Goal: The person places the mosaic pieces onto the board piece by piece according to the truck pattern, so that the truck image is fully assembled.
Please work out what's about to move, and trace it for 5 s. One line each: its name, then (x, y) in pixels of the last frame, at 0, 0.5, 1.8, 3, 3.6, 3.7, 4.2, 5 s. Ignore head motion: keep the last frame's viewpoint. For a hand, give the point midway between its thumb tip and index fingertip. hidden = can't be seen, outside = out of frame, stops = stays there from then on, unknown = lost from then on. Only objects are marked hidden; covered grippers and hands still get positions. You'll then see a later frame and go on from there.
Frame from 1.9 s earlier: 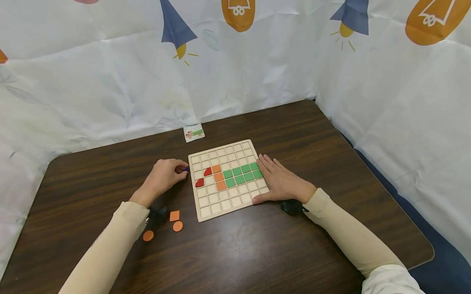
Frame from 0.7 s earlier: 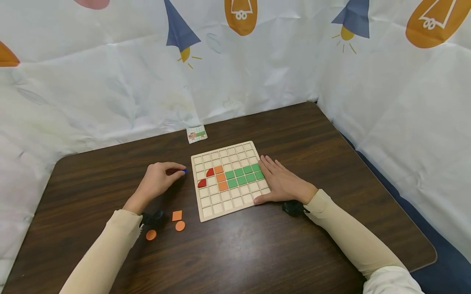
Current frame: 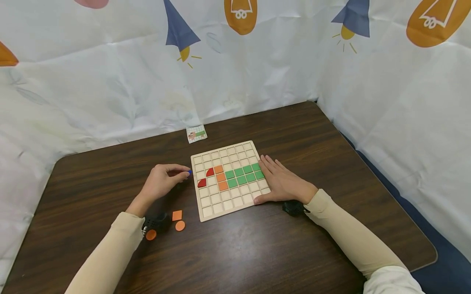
blue semicircle mosaic piece: (190, 172) (199, 175) (210, 178) stops
left hand: (181, 174) (190, 177) (201, 180) (203, 181) (184, 181) (180, 182) (169, 185) (165, 210)

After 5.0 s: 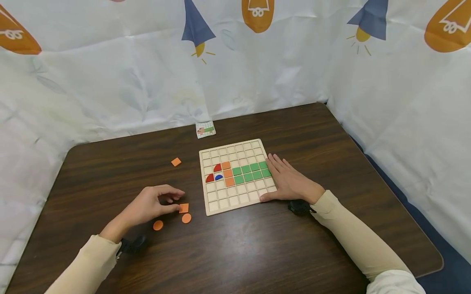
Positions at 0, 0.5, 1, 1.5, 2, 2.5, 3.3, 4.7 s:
orange square mosaic piece: (184, 208) (184, 208) (185, 207) (188, 196) (197, 185) (209, 180) (220, 184) (220, 184)
left hand: (173, 203) (175, 209) (176, 209) (179, 199) (188, 188) (201, 182) (213, 185) (188, 171)

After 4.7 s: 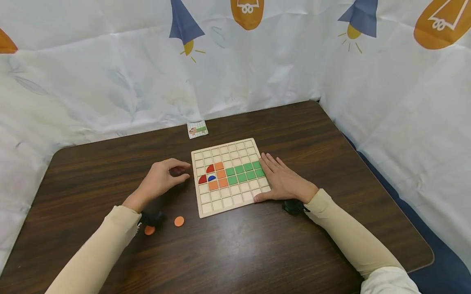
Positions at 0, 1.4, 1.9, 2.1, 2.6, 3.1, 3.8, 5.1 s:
orange square mosaic piece: hidden (168, 163) (168, 165) (169, 166) (171, 166) (181, 172) (191, 180) (203, 187)
left hand: (180, 172) (158, 164) (159, 166) (159, 166) (161, 167) (173, 173) (184, 182) (197, 190)

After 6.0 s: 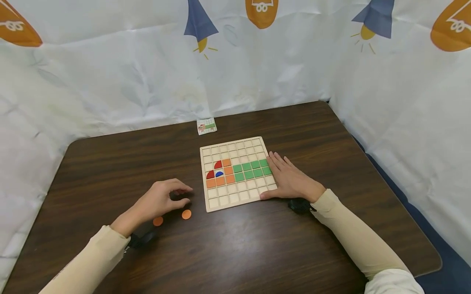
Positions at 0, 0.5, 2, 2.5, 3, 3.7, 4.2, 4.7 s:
orange round mosaic piece: (158, 221) hidden (170, 206) (183, 198) (198, 193) (216, 190) (222, 190) (223, 190)
left hand: (181, 198) (162, 216) (164, 208) (177, 200) (193, 194) (211, 193) (218, 192) (218, 191)

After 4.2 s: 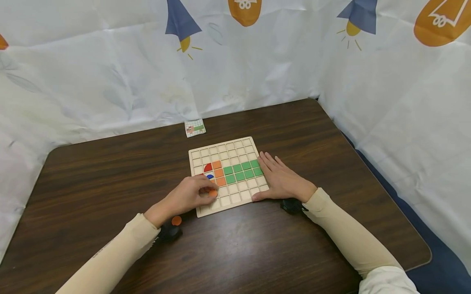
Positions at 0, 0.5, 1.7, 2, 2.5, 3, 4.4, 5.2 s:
orange round mosaic piece: (177, 220) (177, 220) (177, 220) (177, 220) (176, 220) (182, 200) (250, 182) (251, 183)
left hand: (208, 195) (209, 195) (179, 206) (175, 218) (172, 223) (177, 204) (248, 182) (248, 184)

